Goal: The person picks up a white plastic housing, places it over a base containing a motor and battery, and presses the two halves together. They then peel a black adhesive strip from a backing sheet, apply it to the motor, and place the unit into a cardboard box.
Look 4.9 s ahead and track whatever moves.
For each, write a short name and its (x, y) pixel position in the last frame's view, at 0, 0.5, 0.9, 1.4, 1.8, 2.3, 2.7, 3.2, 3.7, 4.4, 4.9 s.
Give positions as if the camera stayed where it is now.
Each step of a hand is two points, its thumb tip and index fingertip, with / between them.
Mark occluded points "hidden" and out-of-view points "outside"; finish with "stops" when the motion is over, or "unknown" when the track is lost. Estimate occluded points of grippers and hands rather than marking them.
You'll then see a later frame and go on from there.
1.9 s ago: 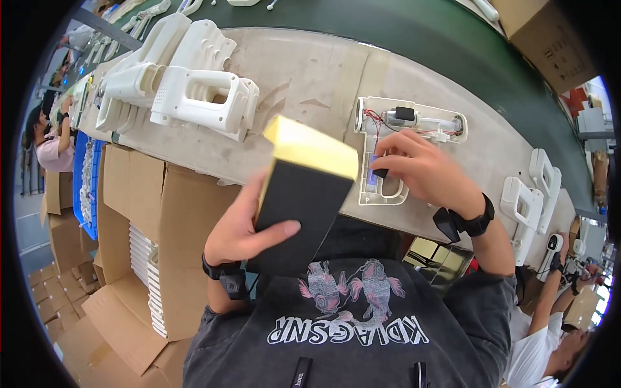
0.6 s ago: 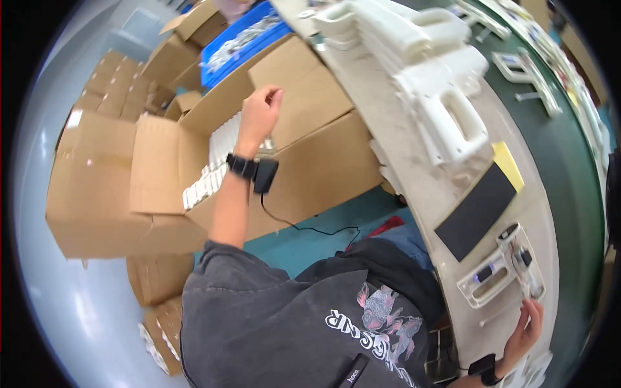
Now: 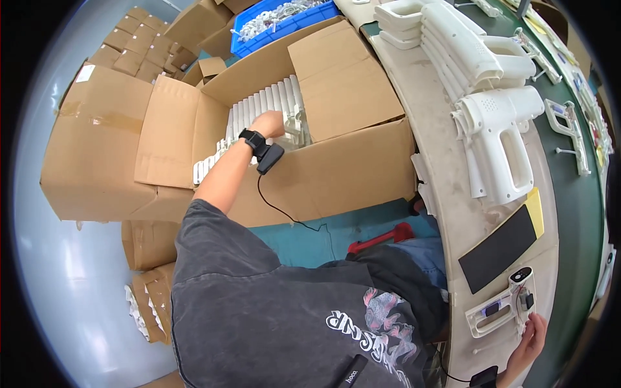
black foam pad sheet with yellow backing: (503, 244) (503, 244) (503, 244) (503, 244) (503, 244) (503, 244) (503, 244) (503, 244) (502, 248) (467, 255) (456, 274)
white base with motor and battery: (506, 303) (506, 303) (506, 303) (506, 303) (506, 303) (511, 316) (519, 387) hidden hidden hidden hidden
white plastic housing cover: (289, 124) (249, 51) (511, 242) (514, 294) (500, 280) (497, 274) outside hidden outside stops
white base with motor and battery: (569, 131) (569, 131) (569, 131) (569, 131) (569, 131) (569, 131) (569, 131) (569, 131) (569, 131) (580, 164) (595, 191)
left hand: (279, 130)/(275, 127) (267, 70)/(286, 84) (512, 327)/(481, 345) (522, 288)/(552, 263) (510, 291)/(536, 277) (511, 290)/(535, 278) (537, 332)/(565, 306) (529, 288)/(536, 284) (521, 264)/(537, 251) (460, 268)/(464, 242) (444, 290)/(474, 258)
right hand: (532, 326)/(532, 317) (530, 329)/(538, 319) (528, 343)/(565, 339) (516, 342)/(542, 328) (511, 336)/(535, 319) (515, 342)/(532, 326) outside outside outside (561, 160)/(567, 158) (568, 200)/(573, 199)

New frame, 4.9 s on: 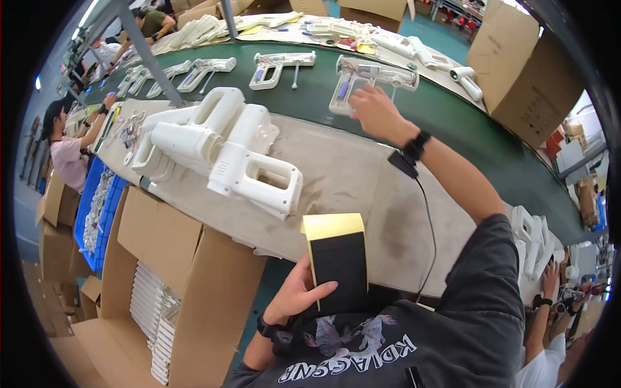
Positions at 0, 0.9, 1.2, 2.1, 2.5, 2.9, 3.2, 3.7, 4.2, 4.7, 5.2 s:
black foam pad sheet with yellow backing: (338, 264) (357, 254) (355, 266) (351, 274) (349, 270) (361, 290) (334, 274) (335, 209) stops
white base with motor and battery: (369, 78) (401, 214) stops
white plastic housing cover: hidden hidden hidden hidden hidden hidden hidden hidden hidden (171, 303) (135, 294)
small black foam pad: hidden hidden (388, 248) (406, 202) stops
small black foam pad: hidden hidden hidden hidden (367, 248) (383, 258) (377, 234) stops
left hand: (334, 285)/(328, 246) (349, 263)/(351, 238) (355, 273)/(355, 246) (348, 281)/(350, 256) (353, 272)/(352, 250) (340, 309)/(354, 292) (325, 292)/(320, 252) (339, 208)/(312, 170) (167, 284)/(151, 278) (178, 321)/(168, 313) (115, 311)/(110, 304)
right hand: (353, 117)/(355, 111) (403, 265)/(397, 245) (390, 255)/(386, 237) (408, 207)/(408, 194) (384, 258)/(380, 235) (386, 271)/(379, 254) (388, 236)/(374, 230) (407, 227)/(391, 221) (447, 217)/(438, 209) (430, 215)/(422, 210) (433, 228)/(424, 221)

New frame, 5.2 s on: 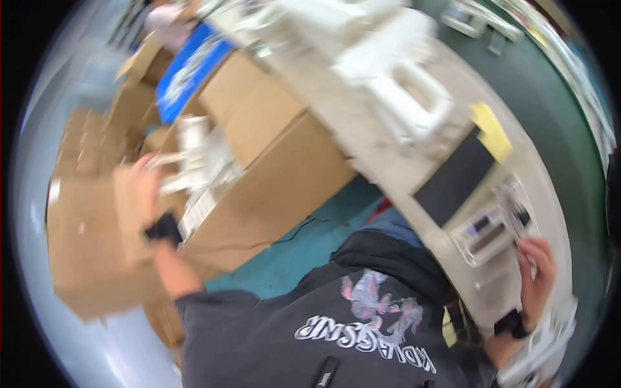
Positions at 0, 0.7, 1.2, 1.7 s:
white plastic housing cover: (189, 157) (520, 253) (528, 213) (509, 211)
left hand: (158, 170)/(156, 162) (480, 239)/(491, 250) (480, 262)/(490, 279) (509, 188)/(523, 157)
right hand: (522, 257)/(522, 243) (553, 256)/(586, 251) (535, 259)/(569, 239) (522, 261)/(547, 236)

